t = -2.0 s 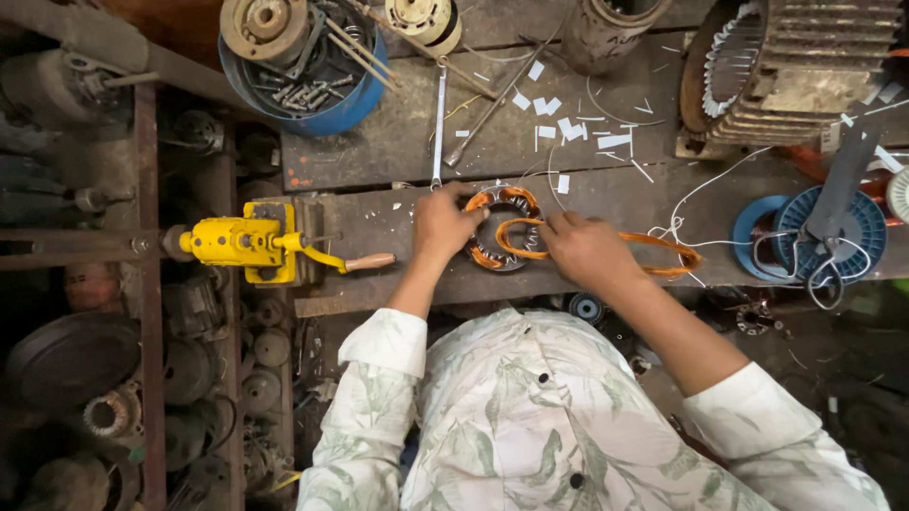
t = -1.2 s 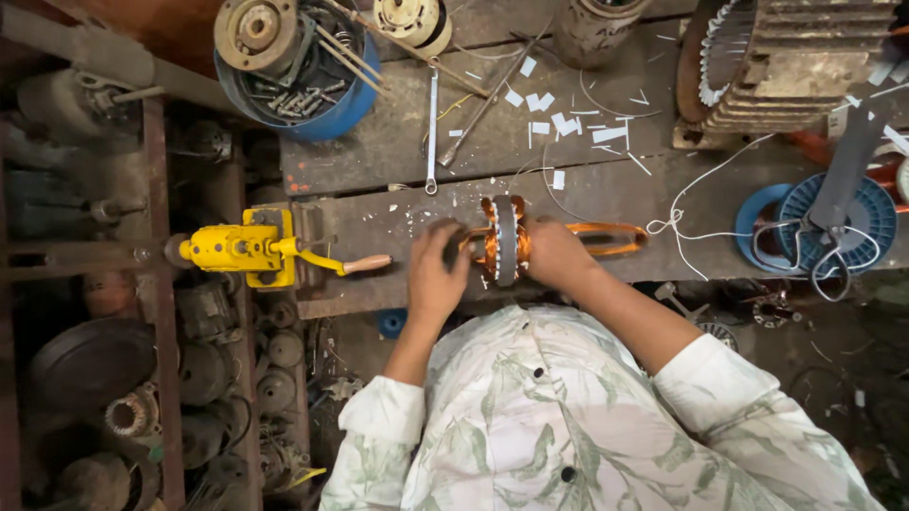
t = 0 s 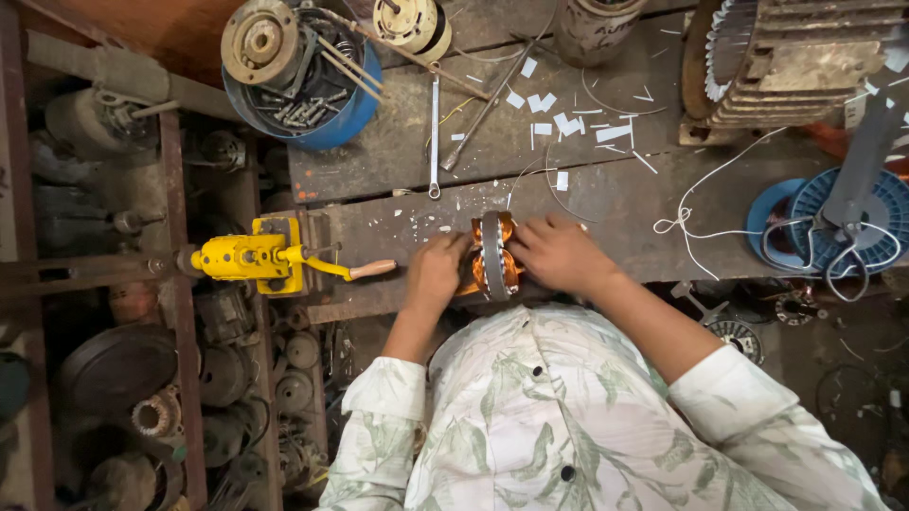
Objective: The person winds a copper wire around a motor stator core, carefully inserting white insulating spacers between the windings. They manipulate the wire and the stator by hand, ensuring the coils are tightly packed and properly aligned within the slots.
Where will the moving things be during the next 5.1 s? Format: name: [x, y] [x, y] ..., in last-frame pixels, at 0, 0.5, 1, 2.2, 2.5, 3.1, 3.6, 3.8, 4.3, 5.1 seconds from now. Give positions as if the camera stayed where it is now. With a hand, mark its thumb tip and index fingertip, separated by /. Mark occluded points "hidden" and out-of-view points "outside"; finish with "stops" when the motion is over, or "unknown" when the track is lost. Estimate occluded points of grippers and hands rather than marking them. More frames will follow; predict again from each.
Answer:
motor stator core with copper windings: [493, 255] [498, 265] [488, 251] [483, 239] [482, 245] [484, 239] [489, 230] [490, 232] [489, 263] [481, 239]
copper wire coil: [494, 267] [474, 274] [471, 270] [457, 260] [456, 262] [446, 254] [462, 244] [462, 245] [471, 261] [456, 249]
left hand: [463, 252]/[472, 235] [477, 264]/[473, 244] [467, 266]/[474, 240] [461, 240]/[467, 219] [463, 237]/[467, 218] [477, 227]/[479, 201] [466, 229]/[480, 212] [472, 232]/[482, 209] [475, 278]/[482, 249] [472, 263]/[473, 241]
right hand: [529, 263]/[523, 250] [516, 274]/[521, 263] [521, 262]/[522, 234] [510, 230]/[512, 221] [512, 240]/[512, 227] [516, 243]/[516, 224] [516, 223]/[525, 212] [519, 225]/[532, 210] [518, 266]/[516, 248] [516, 253]/[514, 235]

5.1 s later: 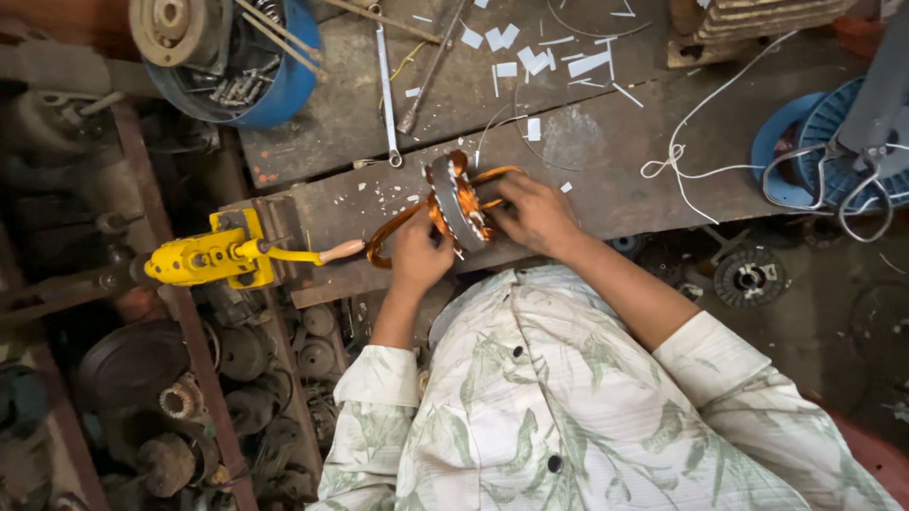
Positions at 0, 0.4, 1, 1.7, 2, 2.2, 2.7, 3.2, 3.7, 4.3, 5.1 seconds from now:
motor stator core with copper windings: [456, 203] [459, 204] [463, 217] [468, 219] [465, 216] [463, 210] [472, 220] [470, 212] [470, 203] [454, 205] [458, 199]
copper wire coil: [430, 217] [432, 216] [425, 222] [426, 225] [422, 222] [423, 220] [426, 229] [410, 222] [405, 222] [400, 218] [410, 234]
white insulating spacer: [494, 38] [494, 38] [494, 38] [494, 38] [494, 38] [494, 38] [494, 38] [494, 38] [494, 38] [496, 24] [513, 195]
left hand: [450, 229]/[449, 206] [449, 229]/[443, 205] [454, 235]/[447, 213] [448, 250]/[456, 229] [437, 251]/[445, 230] [432, 252]/[427, 235] [414, 268]/[406, 244] [490, 227]/[474, 176] [480, 201]/[459, 153] [500, 218]/[462, 163] [513, 218]/[504, 185]
right hand: [495, 213]/[491, 194] [494, 212]/[493, 190] [492, 214]/[491, 196] [493, 217]/[490, 205] [496, 216]/[491, 202] [499, 217]/[491, 201] [502, 218]/[493, 205] [588, 285]/[564, 265] [472, 251]/[425, 230] [502, 32]/[498, 14] [525, 191]/[523, 176]

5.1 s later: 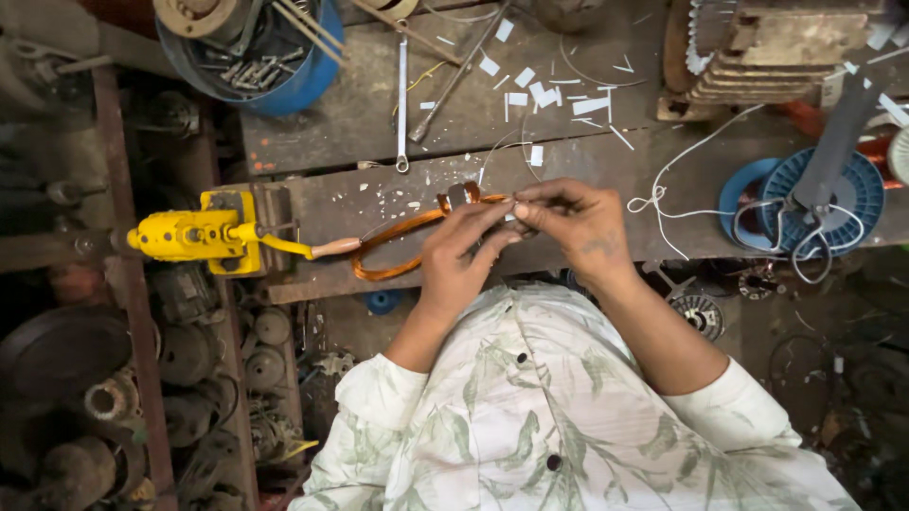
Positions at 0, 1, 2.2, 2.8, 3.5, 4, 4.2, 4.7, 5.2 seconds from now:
motor stator core with copper windings: [462, 210] [466, 227] [474, 224] [473, 226] [475, 218] [472, 207] stops
copper wire coil: [412, 238] [400, 244] [403, 251] [399, 255] [414, 239] stops
white insulating spacer: [511, 213] [481, 207] hidden hidden hidden hidden hidden hidden hidden
white insulating spacer: [504, 30] [504, 30] [504, 30] [504, 30] [504, 30] [504, 30] [487, 27] [510, 234] [526, 230]
long metal socket wrench: [456, 74] [456, 74] [456, 74] [456, 74] [456, 74] [456, 74] [447, 55] [454, 80] [454, 80]
left hand: [511, 232]/[507, 200] [499, 287]/[453, 195] [472, 243]/[452, 180] [472, 244]/[446, 180] [500, 260]/[454, 211] [469, 264]/[425, 230] [454, 265]/[415, 240] [510, 251]/[499, 213] [516, 240]/[515, 220]
right hand: [522, 210]/[520, 196] [493, 214]/[490, 200] [498, 222]/[494, 208] [509, 224]/[501, 210] [526, 71]/[526, 50] [499, 26]/[504, 3] [492, 24]/[496, 11] [532, 238]/[529, 225] [545, 234]/[544, 223]

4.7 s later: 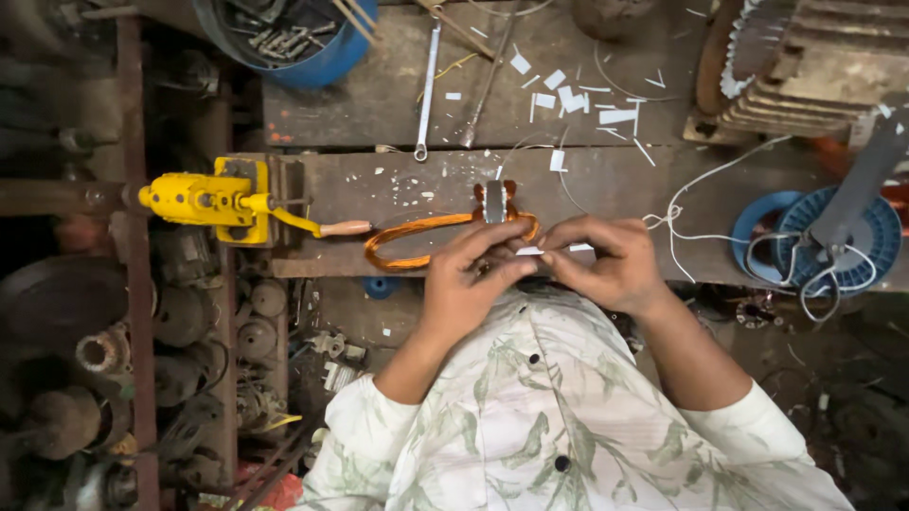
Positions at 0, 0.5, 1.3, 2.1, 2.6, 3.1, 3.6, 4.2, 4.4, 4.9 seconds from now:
motor stator core with copper windings: [496, 209] [496, 209] [496, 209] [485, 231] [486, 234] [492, 232] [497, 241] [504, 250] [501, 247] [496, 250]
copper wire coil: [433, 240] [433, 240] [433, 240] [433, 241] [433, 243] [436, 243] [421, 251] [426, 259] [421, 261] [453, 275]
white insulating spacer: [530, 251] [549, 251] [528, 245] hidden hidden hidden hidden hidden hidden hidden
left hand: [525, 267]/[518, 226] [533, 257]/[534, 237] [487, 261]/[484, 251] [486, 284]/[466, 256] [484, 285]/[464, 256] [462, 272]/[467, 251] [452, 269]/[467, 251] [441, 296]/[435, 265] [456, 273]/[463, 252] [457, 249]/[471, 242]
right hand: [549, 257]/[548, 243] [564, 255]/[566, 244] [532, 255]/[530, 243] [509, 251]/[509, 232] [516, 256]/[514, 241] [535, 229]/[539, 215] [519, 242]/[513, 226] [506, 256]/[510, 208] stops

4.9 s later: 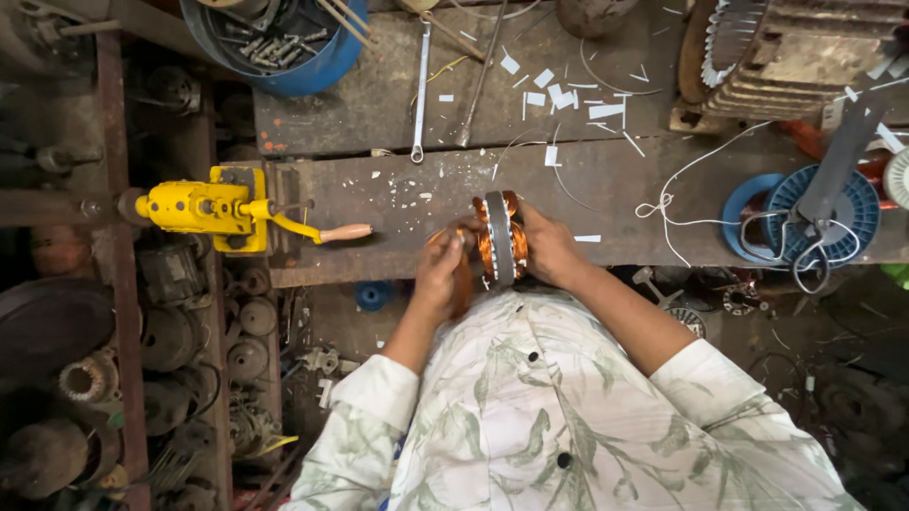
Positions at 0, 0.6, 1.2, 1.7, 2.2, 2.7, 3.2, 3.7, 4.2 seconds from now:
motor stator core with copper windings: [500, 238] [509, 220] [497, 218] [498, 212] [493, 213] [497, 211] [498, 211] [504, 234] [495, 230]
copper wire coil: [460, 263] [477, 232] [467, 216] [478, 206] [506, 232] [479, 205] [509, 223] [511, 238] [454, 213]
left hand: [462, 238]/[476, 230] [481, 212]/[480, 201] [489, 222]/[483, 201] [471, 218]/[476, 199] [481, 217]/[476, 197] [472, 217]/[479, 196] [505, 212]/[503, 164] [480, 212]/[499, 176] [464, 258]/[464, 231]
right hand: [512, 242]/[514, 194] [503, 222]/[501, 205] [524, 222]/[520, 197] [524, 220]/[530, 198] [519, 218]/[524, 201] [524, 228]/[528, 195] [524, 215]/[524, 196] [517, 208]/[520, 188] [517, 235]/[517, 215]

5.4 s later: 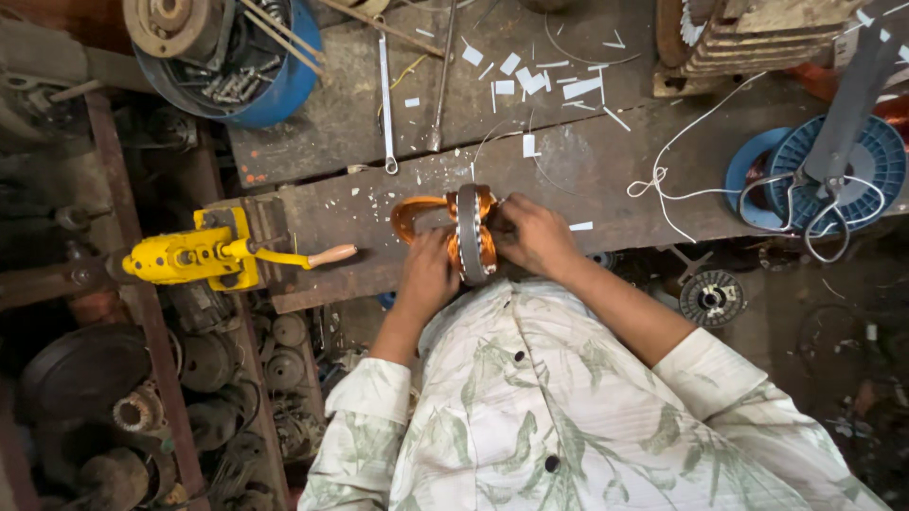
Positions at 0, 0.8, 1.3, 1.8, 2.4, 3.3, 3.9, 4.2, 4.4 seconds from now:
motor stator core with copper windings: [472, 234] [472, 235] [476, 226] [472, 220] [493, 226] [488, 220] [489, 217] [495, 204] [487, 204]
copper wire coil: [426, 219] [428, 217] [431, 209] [429, 208] [439, 228] [460, 217] [470, 211] [477, 202] [470, 202]
left hand: [454, 259]/[455, 231] [463, 280]/[459, 259] [456, 273]/[456, 241] [461, 266]/[454, 239] [434, 262]/[419, 254] [467, 229]/[404, 179] [458, 214]/[432, 179] [471, 210]/[464, 191] [469, 205]/[463, 184]
right hand: [500, 240]/[503, 220] [502, 245]/[497, 226] [510, 240]/[504, 225] [507, 248]/[506, 237] [518, 245]/[501, 226] [509, 248]/[502, 229] [499, 217]/[493, 213] [516, 208]/[525, 193] [509, 203]/[510, 174]

